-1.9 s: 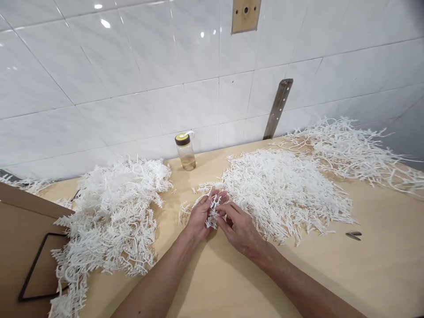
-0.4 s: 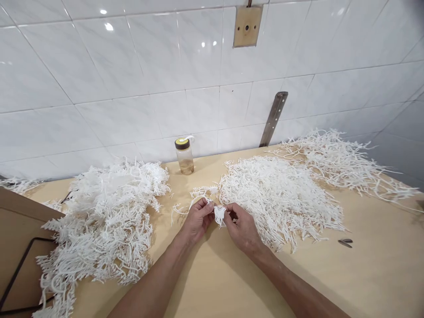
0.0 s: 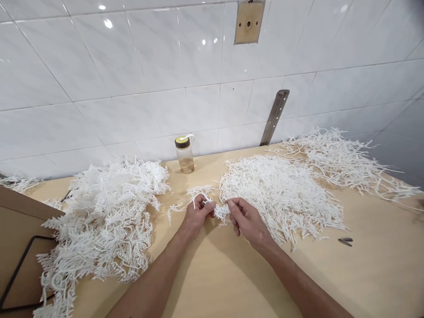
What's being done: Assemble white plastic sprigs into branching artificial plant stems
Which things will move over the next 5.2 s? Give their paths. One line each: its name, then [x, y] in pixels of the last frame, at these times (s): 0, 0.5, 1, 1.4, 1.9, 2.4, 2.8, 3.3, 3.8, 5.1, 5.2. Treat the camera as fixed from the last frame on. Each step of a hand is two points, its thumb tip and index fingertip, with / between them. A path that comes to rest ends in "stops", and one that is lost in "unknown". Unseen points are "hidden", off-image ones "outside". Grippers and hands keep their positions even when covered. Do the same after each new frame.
left hand: [216, 202]/[210, 207] [218, 205]/[213, 202] [220, 206]/[215, 202] [219, 205]/[212, 203] [222, 207]/[216, 207] [225, 217]/[219, 201] [221, 216]/[221, 204] [225, 222]/[223, 204] [224, 215]/[221, 207] [226, 212]/[218, 209] [228, 215]/[220, 209]

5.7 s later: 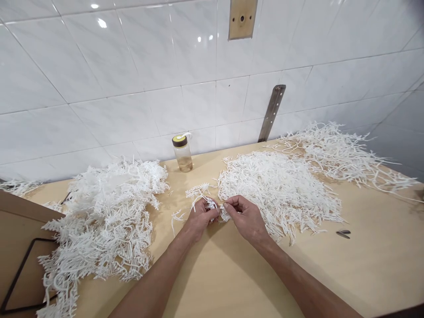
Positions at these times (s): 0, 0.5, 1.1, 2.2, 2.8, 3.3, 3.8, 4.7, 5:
right hand: [225, 204]/[225, 205] [225, 205]/[226, 207] [232, 202]/[232, 202] [228, 208]/[225, 207] [226, 210]/[223, 212] [226, 210]/[223, 212] [224, 210]/[221, 213] [228, 205]/[226, 207] [244, 196]/[243, 197]

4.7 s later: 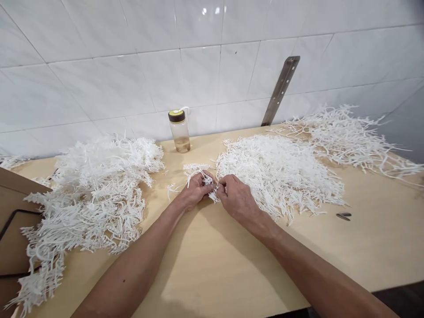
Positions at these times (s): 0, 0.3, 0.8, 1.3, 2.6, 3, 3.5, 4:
right hand: [224, 184]/[222, 186] [242, 175]/[241, 176] [221, 187]/[218, 186] [220, 189]/[219, 192] [223, 192]/[222, 196] [242, 175]/[241, 176] [217, 187]/[216, 189] [219, 189]/[217, 191]

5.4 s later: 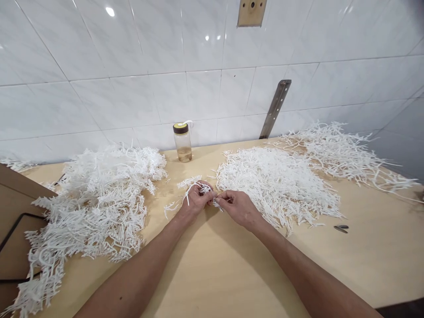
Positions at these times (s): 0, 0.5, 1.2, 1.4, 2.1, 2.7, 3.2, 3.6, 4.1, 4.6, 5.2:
white plastic branching sprig: [209, 193] [209, 191] [210, 190] [210, 190] [215, 193] [215, 194] [215, 193] [215, 192] [217, 199] [214, 195] [213, 195]
left hand: [219, 192]/[212, 190] [219, 192]/[213, 188] [218, 192]/[211, 183] [215, 188]/[208, 178] [223, 193]/[216, 195] [223, 192]/[216, 194] [223, 191]/[216, 200] [222, 192]/[216, 199] [224, 196]/[221, 202] [225, 194]/[215, 202] [223, 193]/[216, 202]
right hand: [218, 199]/[216, 204] [218, 198]/[218, 202] [219, 197]/[221, 202] [220, 194]/[221, 201] [221, 189]/[224, 197] [218, 193]/[220, 201] [222, 195]/[221, 200] [221, 196]/[223, 202] [222, 201]/[226, 205] [222, 199]/[223, 204] [220, 201]/[221, 205]

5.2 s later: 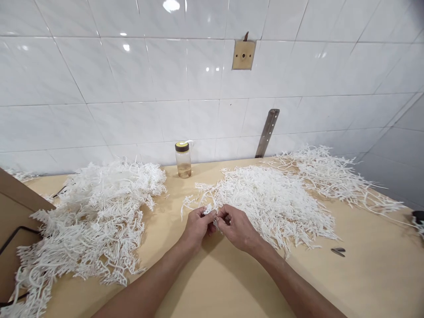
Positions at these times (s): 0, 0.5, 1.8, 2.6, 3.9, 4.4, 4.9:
white plastic branching sprig: [211, 213] [209, 210] [209, 211] [205, 206] [206, 208] [207, 205] [215, 213]
left hand: [221, 210]/[214, 220] [216, 205]/[209, 215] [219, 209]/[212, 217] [214, 203]/[208, 212] [216, 205]/[207, 214] [218, 208]/[211, 212] [222, 214]/[217, 215]
right hand: [219, 219]/[220, 223] [220, 214]/[222, 217] [219, 218]/[220, 225] [227, 209]/[226, 213] [212, 229]/[212, 234] [234, 206]/[231, 207] [226, 205]/[226, 212]

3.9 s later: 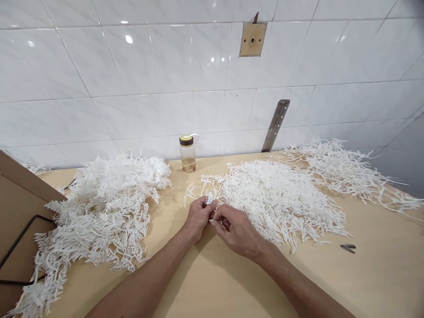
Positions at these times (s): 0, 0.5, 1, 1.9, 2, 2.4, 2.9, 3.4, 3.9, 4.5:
white plastic branching sprig: [210, 201] [211, 198] [219, 206] [223, 205] [222, 203] [222, 202] [222, 206] stops
left hand: [220, 199]/[211, 207] [222, 201]/[215, 205] [226, 208]/[221, 209] [223, 217]/[227, 211] [226, 216]/[227, 212] [212, 196]/[221, 201] [220, 202]/[219, 202] [221, 201]/[219, 203] [220, 199]/[218, 204] [221, 200]/[221, 206]
right hand: [215, 222]/[216, 227] [238, 200]/[235, 201] [230, 199]/[230, 205] [227, 199]/[228, 199] [227, 199]/[227, 198] [228, 202]/[226, 197] [228, 205]/[222, 201] [228, 206]/[222, 202] [228, 201]/[227, 199] [228, 200]/[224, 205]

